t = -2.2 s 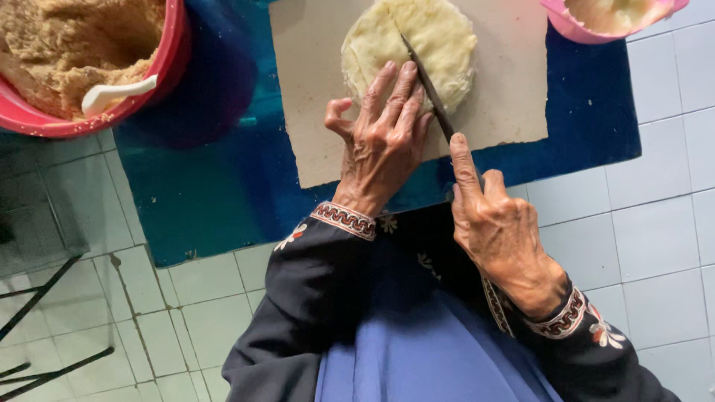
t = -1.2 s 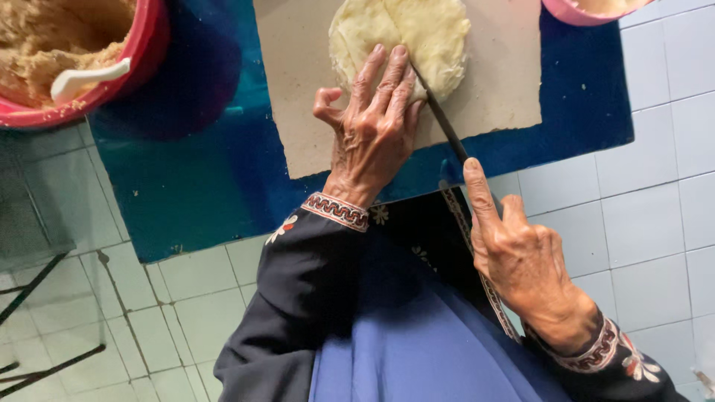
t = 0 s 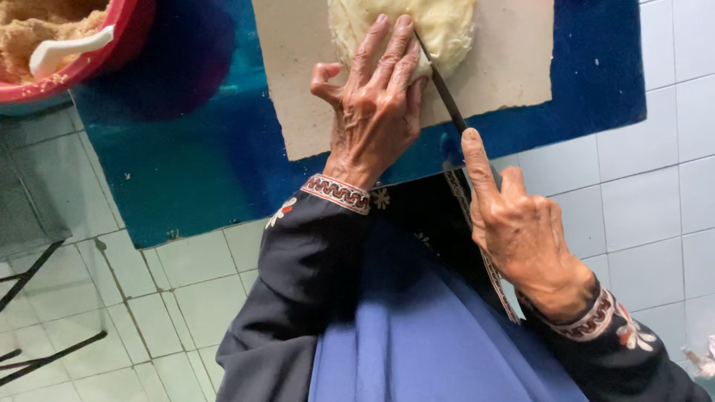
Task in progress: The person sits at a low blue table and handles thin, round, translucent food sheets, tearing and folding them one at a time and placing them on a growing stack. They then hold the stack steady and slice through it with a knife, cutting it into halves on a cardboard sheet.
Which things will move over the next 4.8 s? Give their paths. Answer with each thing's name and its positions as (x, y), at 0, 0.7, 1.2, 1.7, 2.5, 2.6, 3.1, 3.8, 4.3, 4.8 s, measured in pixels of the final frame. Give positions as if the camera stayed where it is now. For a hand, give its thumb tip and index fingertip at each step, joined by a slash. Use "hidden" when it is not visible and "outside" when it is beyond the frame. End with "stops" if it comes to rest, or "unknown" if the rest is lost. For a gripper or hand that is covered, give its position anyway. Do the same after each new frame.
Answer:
kitchen knife with dark blade: (452, 108) (473, 151) (471, 145) (470, 138) (456, 84) (455, 82) (440, 60) (449, 71) (447, 77) (475, 135)
left hand: (413, 82)/(415, 46) (413, 80)/(416, 43) (412, 78)/(414, 46) (414, 83)/(415, 46) (416, 82)/(402, 31) stops
right hand: (486, 201)/(474, 142) (500, 227)/(488, 173) (495, 225)/(489, 170) (493, 208)/(482, 159) (477, 169)/(483, 101) (475, 170)/(480, 102) (468, 149)/(459, 79) (483, 162)/(467, 90) (480, 166)/(466, 96) (507, 215)/(490, 162)

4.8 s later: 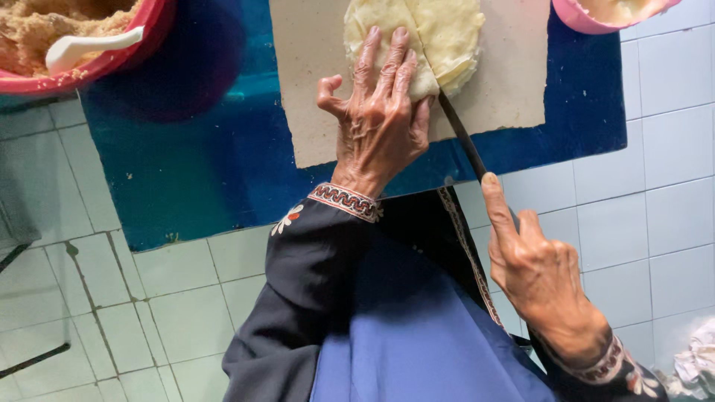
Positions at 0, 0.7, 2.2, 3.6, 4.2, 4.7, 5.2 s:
kitchen knife with dark blade: (473, 153) (465, 73) (449, 88) (456, 34) (435, 43) (430, 46) (442, 64)
left hand: (420, 102)/(410, 56) (409, 61)/(397, 4) (408, 70)/(400, 13) (407, 73)/outside stops
right hand: (500, 230)/(486, 179) (477, 150)/(489, 87) (469, 168)/(463, 104) (473, 117)/(479, 45) (456, 121)/(450, 53) (454, 132)/(448, 64) (469, 147)/(462, 80)

